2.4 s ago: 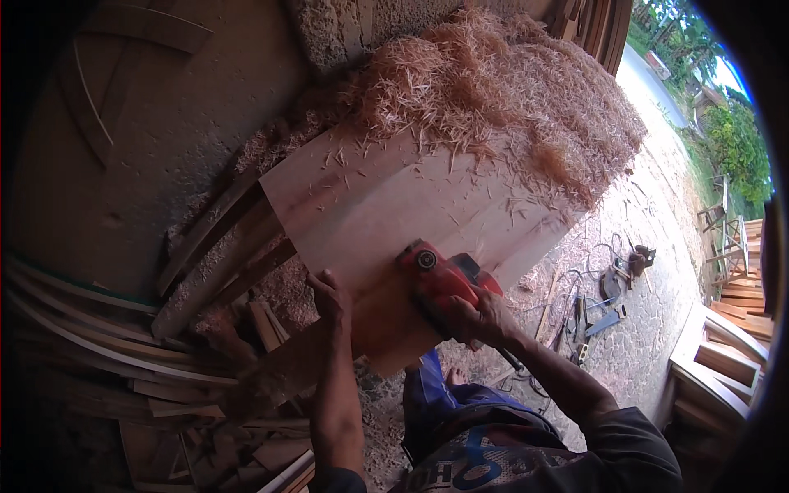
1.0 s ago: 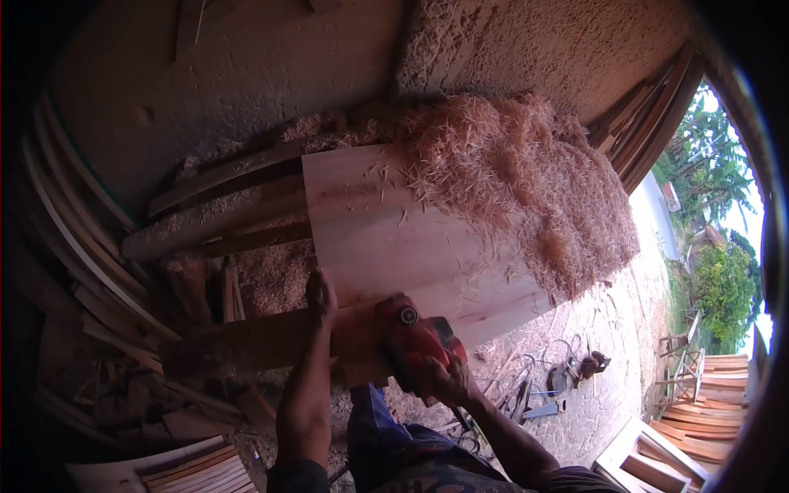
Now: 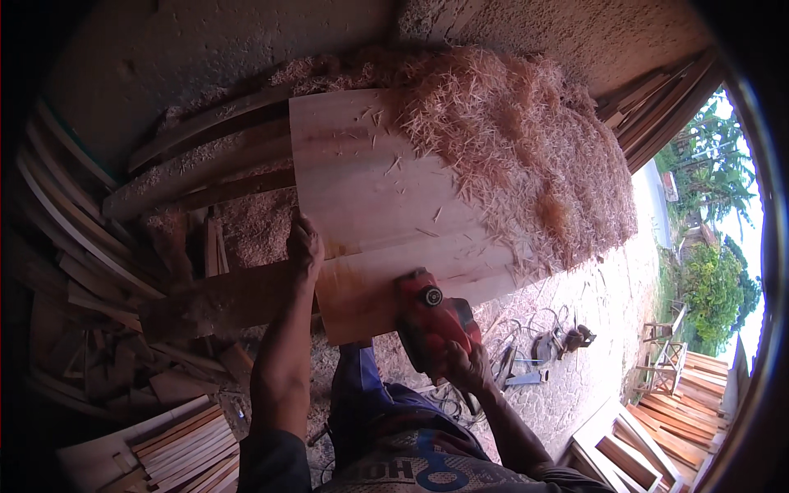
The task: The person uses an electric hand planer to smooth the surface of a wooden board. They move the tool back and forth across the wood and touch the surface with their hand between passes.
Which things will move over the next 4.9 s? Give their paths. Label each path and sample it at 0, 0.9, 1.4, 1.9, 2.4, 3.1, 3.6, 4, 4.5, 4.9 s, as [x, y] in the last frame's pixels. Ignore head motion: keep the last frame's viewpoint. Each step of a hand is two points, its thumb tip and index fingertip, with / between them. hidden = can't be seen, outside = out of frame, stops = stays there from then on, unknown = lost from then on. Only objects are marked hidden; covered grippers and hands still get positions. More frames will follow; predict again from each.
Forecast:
red electric hand planer: [436, 325] [457, 300] [460, 217] [457, 226] [472, 295] [446, 206] [438, 231] [428, 210] [414, 229] [415, 233]
wide pale wooden board: [401, 210] [400, 212] [387, 222] [378, 224] [386, 227] [364, 234] [364, 223] [363, 231] [355, 223] [355, 221]
left hand: [306, 219]/[300, 222] [304, 222]/[299, 225] [294, 228]/[289, 223] [291, 228]/[285, 219] [280, 228]/[274, 217] [290, 226]/[283, 223] [292, 231]/[285, 226] [295, 227]/[287, 223] stops
right hand: [448, 336]/[443, 331] [469, 313]/[462, 310] [477, 212]/[467, 223] [476, 224]/[464, 227] [475, 311]/[468, 300] [445, 196]/[438, 202] [438, 243]/[435, 234] [425, 200]/[418, 207] [411, 225]/[409, 228] [408, 258]/[408, 229]

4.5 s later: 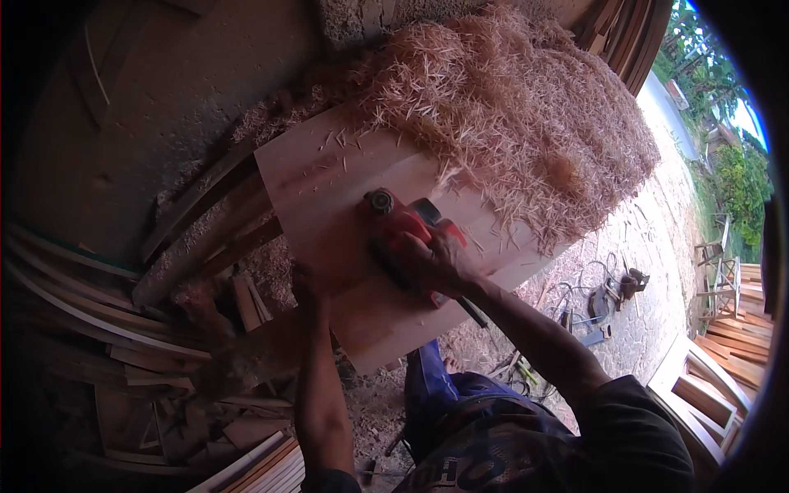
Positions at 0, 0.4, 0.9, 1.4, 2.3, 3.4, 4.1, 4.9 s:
red electric hand planer: [411, 240] [413, 244] [382, 225] [433, 330] [457, 325] [450, 260] [473, 317] [515, 294]
wide pale wooden board: [367, 240] [368, 242] [416, 216] [386, 233] [384, 229] [370, 230] [382, 230] [397, 229]
left hand: [309, 265]/[299, 262] [309, 261]/[300, 256] [317, 265]/[308, 258] [311, 254]/[318, 251] [320, 257]/[312, 250] [303, 266]/[298, 261] [313, 259]/[308, 257] [306, 261]/[297, 255]
right hand: [403, 240]/[408, 239] [415, 271]/[403, 244] [368, 224]/[378, 226] [444, 354]/[444, 338] [472, 345]/[466, 332] [465, 254]/[465, 266] [491, 332]/[490, 328] [530, 304]/[529, 301]

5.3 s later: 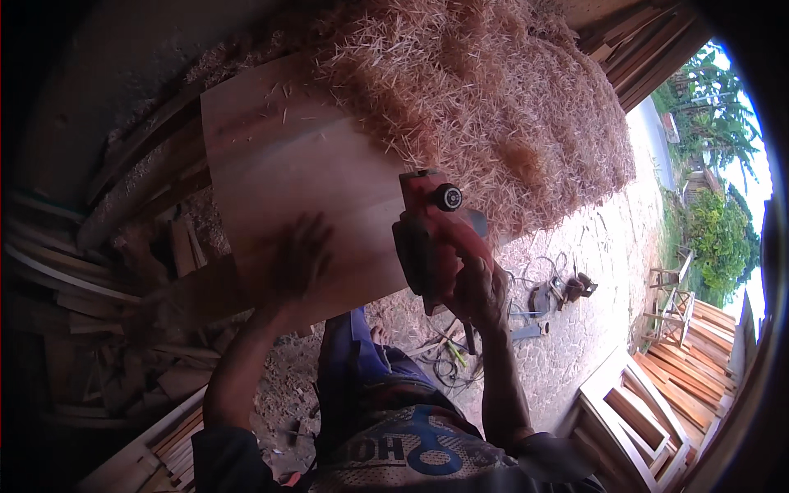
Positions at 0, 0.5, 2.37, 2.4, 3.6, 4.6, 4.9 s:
red electric hand planer: [439, 243] [490, 360] [293, 271] [286, 249] [264, 275] [265, 325] [209, 197]
left hand: [327, 256]/[330, 228] [380, 73]/[375, 62] [207, 276]/[197, 261] [207, 278]/[198, 263] [216, 277]/[207, 261] [213, 273]/[204, 262] [217, 271]/[214, 268]
right hand: [463, 273]/[464, 268] [504, 373]/[492, 377] [306, 295]/[313, 283] [290, 270]/[298, 255] [274, 280]/[291, 286] [272, 332]/[286, 341] [204, 171]/[219, 190]

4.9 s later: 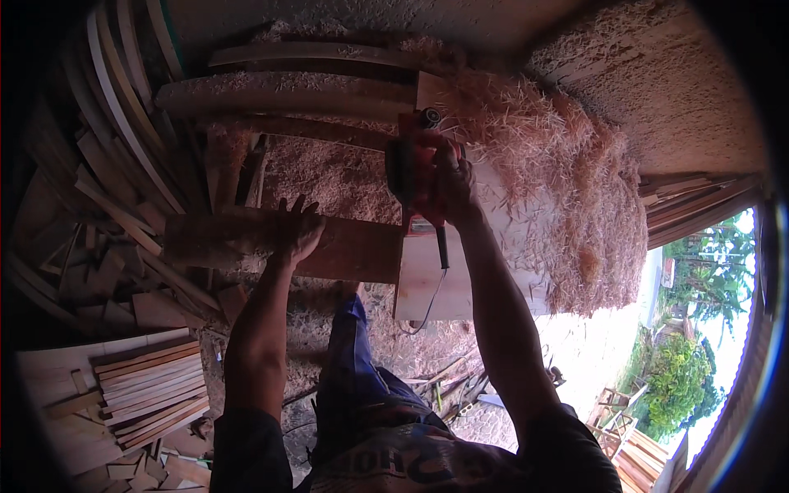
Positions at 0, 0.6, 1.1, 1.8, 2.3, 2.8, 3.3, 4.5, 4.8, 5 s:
red electric hand planer: [422, 166] [417, 248] [416, 279] [445, 146] [454, 309] [479, 211] [485, 242] [474, 202] [453, 331] [452, 266]
left hand: [320, 227]/[313, 222] [317, 228]/[310, 213] [305, 223]/[303, 212] [314, 229]/[317, 220] [304, 233]/[306, 221] [296, 221]/[296, 207] [291, 222]/[290, 209] [300, 227]/[297, 211] [299, 222]/[296, 204] [302, 228]/[300, 212]
right hand: [445, 147]/[427, 167] [433, 244]/[424, 259] [422, 303]/[425, 292] [460, 128]/[450, 128] [463, 318]/[455, 311] [471, 217]/[482, 191] [482, 242]/[475, 232] [469, 193]/[463, 187] [455, 349]/[449, 340] [457, 271]/[452, 264]

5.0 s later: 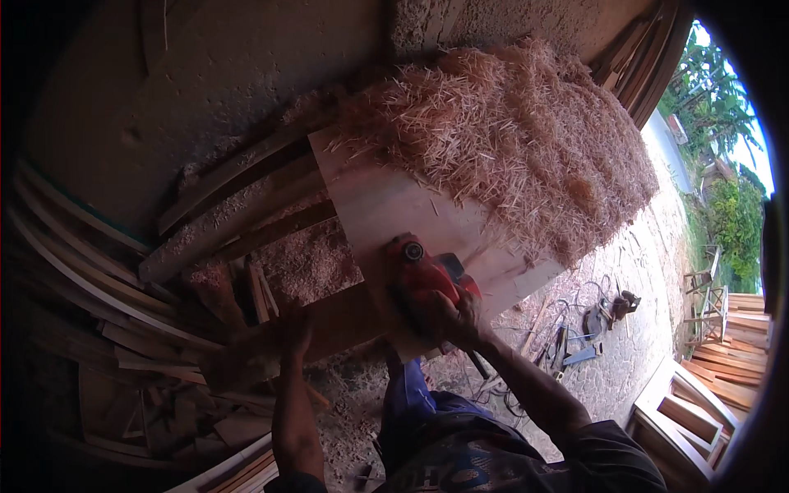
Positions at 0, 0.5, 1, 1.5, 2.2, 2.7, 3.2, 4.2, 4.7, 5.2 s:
red electric hand planer: [429, 291] [410, 282] [382, 221] [437, 336] [385, 244] [396, 285] [381, 249] [343, 188] [461, 350] [408, 272]
right hand: [432, 296]/[431, 287] [434, 305]/[430, 278] [386, 200]/[384, 209] [453, 350]/[451, 339] [397, 235]/[397, 240] [406, 282]/[410, 292] [393, 246]/[389, 238] [348, 154]/[345, 170] [468, 374]/[472, 357] [418, 266]/[413, 266]

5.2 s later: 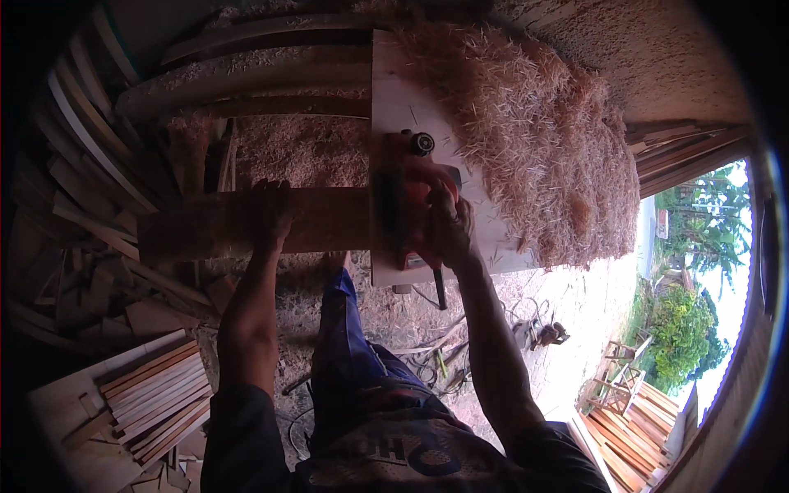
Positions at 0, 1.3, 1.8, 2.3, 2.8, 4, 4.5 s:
red electric hand planer: [417, 197] [385, 162] [397, 278] [398, 72] [419, 274] [469, 345] [448, 363]
left hand: [291, 195]/[281, 193] [275, 202]/[261, 184] [272, 205]/[260, 185] [275, 210]/[263, 189] [267, 205]/[257, 187] [413, 277]/[434, 255] [446, 29]/[437, 25]
right hand: [432, 194]/[421, 195] [415, 147]/[395, 152] [412, 296]/[414, 295] [416, 45]/[400, 52] [428, 300]/[432, 288] [482, 363]/[467, 361] [463, 374]/[449, 374]

